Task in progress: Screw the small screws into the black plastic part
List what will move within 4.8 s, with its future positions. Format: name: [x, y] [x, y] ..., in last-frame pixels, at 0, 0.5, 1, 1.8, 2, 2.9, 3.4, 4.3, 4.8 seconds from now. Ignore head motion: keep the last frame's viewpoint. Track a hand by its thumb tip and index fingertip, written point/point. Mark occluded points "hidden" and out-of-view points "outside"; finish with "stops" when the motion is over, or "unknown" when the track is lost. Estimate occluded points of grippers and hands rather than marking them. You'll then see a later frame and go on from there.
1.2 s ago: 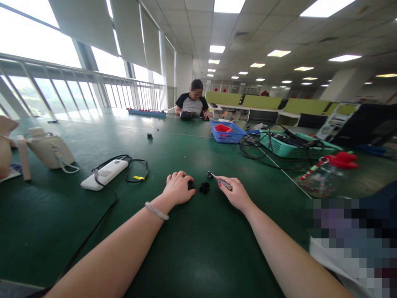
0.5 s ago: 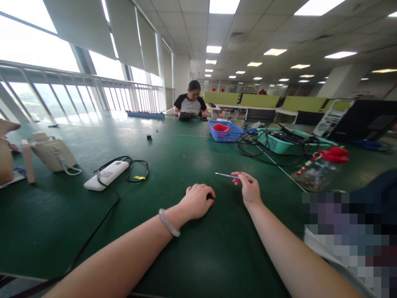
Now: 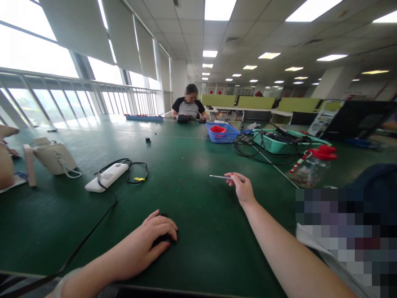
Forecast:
black plastic housing block: [164, 238] [156, 241] [156, 241] [156, 241] [156, 241] [156, 241] [155, 241] [154, 242] [193, 228]
flat black plastic frame: [163, 218] [159, 221] [159, 221] [159, 221] [159, 221] [157, 234] [156, 238] [155, 247] [195, 230]
small black and metal insert: hidden [148, 223] [149, 231] hidden hidden hidden hidden hidden hidden
left hand: [168, 243]/[176, 242] [147, 226]/[151, 223] [152, 236]/[155, 221] [146, 240]/[155, 242] [149, 242]/[162, 238] [141, 231]/[158, 218] unknown

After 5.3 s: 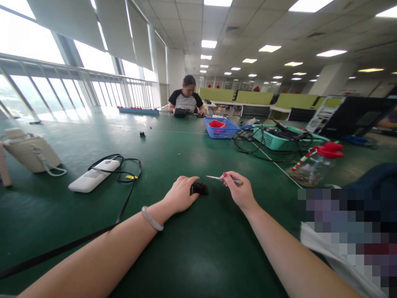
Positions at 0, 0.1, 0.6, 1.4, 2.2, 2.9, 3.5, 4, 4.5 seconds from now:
small silver screwdriver: [225, 180] [224, 184] [217, 193] [214, 199] [213, 203] [212, 203] [215, 201] [219, 194] [213, 205]
left hand: [199, 194]/[200, 178] [199, 194]/[199, 180] [201, 192]/[199, 184] [199, 192]/[199, 184] [199, 192]/[198, 185] [200, 192]/[198, 184] [201, 194]/[201, 186] stops
right hand: [223, 174]/[221, 182] [222, 177]/[220, 188] [214, 188]/[212, 198] [209, 198]/[205, 200] [209, 201]/[207, 204] [205, 201]/[206, 204] [207, 196]/[207, 201] [212, 189]/[212, 195] [203, 202]/[208, 206]

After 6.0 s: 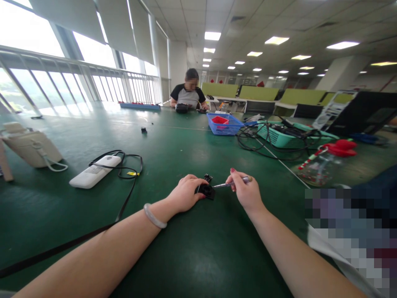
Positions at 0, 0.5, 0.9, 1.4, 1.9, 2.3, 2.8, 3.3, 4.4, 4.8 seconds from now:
small silver screwdriver: [231, 183] [233, 186] [228, 188] [222, 192] [227, 188] [239, 180] [227, 179] [242, 177] [237, 181] [237, 181]
black plastic housing block: [208, 192] [208, 191] [207, 191] [207, 191] [207, 192] [207, 192] [207, 192] [211, 195] [156, 240] [143, 240]
flat black plastic frame: [200, 189] [200, 189] [200, 189] [201, 190] [201, 191] [200, 179] [191, 186] [182, 192] [117, 234] [128, 246]
small black and metal insert: [208, 178] [208, 178] [208, 178] [208, 178] [208, 178] [207, 179] [207, 179] hidden hidden [133, 219]
left hand: [204, 195]/[209, 184] [204, 196]/[208, 183] [204, 197]/[209, 184] [206, 199]/[209, 184] [207, 198]/[211, 183] [196, 185]/[203, 173] [200, 189]/[199, 182] [214, 201]/[219, 192] [155, 243]/[170, 236] [130, 223]/[138, 210]
right hand: [229, 170]/[226, 185] [230, 173]/[228, 189] [224, 176]/[224, 192] [216, 183]/[216, 198] [220, 177]/[220, 193] [239, 170]/[232, 183] [224, 173]/[221, 180] [247, 165]/[239, 177] [240, 168]/[234, 182] [239, 168]/[233, 181]

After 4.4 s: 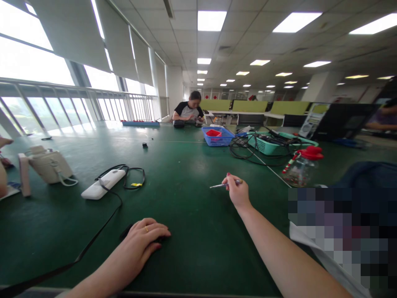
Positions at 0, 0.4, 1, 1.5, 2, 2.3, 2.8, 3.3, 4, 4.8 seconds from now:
black plastic housing block: [158, 239] [147, 238] [147, 238] [148, 237] [144, 239] [149, 242] [149, 242] [149, 242] [149, 240] [148, 238]
flat black plastic frame: [127, 232] [137, 237] [137, 237] [137, 237] [137, 237] [137, 237] [137, 235] [137, 230] hidden hidden
small black and metal insert: hidden [138, 224] [141, 229] [142, 231] hidden hidden hidden hidden hidden hidden
left hand: [157, 241]/[170, 235] [137, 222]/[143, 214] [140, 231]/[146, 219] [148, 232]/[145, 224] [156, 234]/[147, 230] [141, 237]/[142, 221] [135, 243]/[138, 223] [129, 235]/[140, 220] [136, 253]/[161, 240] [138, 254]/[160, 240]

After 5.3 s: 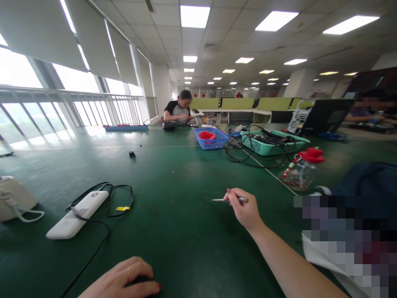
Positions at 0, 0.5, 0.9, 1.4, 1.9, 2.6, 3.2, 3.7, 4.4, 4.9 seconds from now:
small silver screwdriver: [230, 199] [225, 205] [212, 216] [225, 209] [214, 221] [211, 237] [207, 237] [210, 233] stops
black plastic housing block: [143, 286] [145, 282] [162, 244] [216, 237] [191, 213] [192, 216] [191, 215] stops
flat black plastic frame: hidden hidden [166, 242] [220, 235] [188, 213] stops
right hand: [227, 191]/[226, 203] [222, 197]/[221, 209] [207, 213]/[206, 222] [217, 202]/[221, 216] [206, 218]/[207, 224] [201, 235]/[204, 239] [199, 237]/[201, 240] [202, 232]/[203, 237] stops

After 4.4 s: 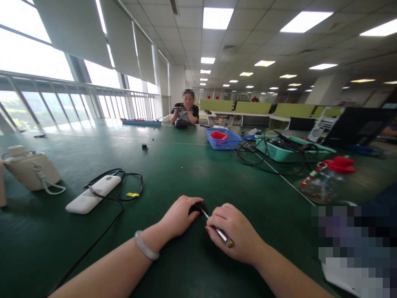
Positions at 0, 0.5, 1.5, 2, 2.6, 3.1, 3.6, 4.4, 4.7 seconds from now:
small silver screwdriver: [217, 229] [217, 230] [218, 231] [219, 231] [220, 230] [221, 227] [221, 225] [219, 223] [223, 222]
right hand: [209, 226]/[209, 232] [209, 228]/[210, 233] [209, 229]/[210, 234] [210, 228]/[212, 234] [211, 227]/[213, 233] [213, 224]/[213, 231] [213, 223]/[213, 229] [210, 224]/[211, 227] [215, 217]/[215, 228]

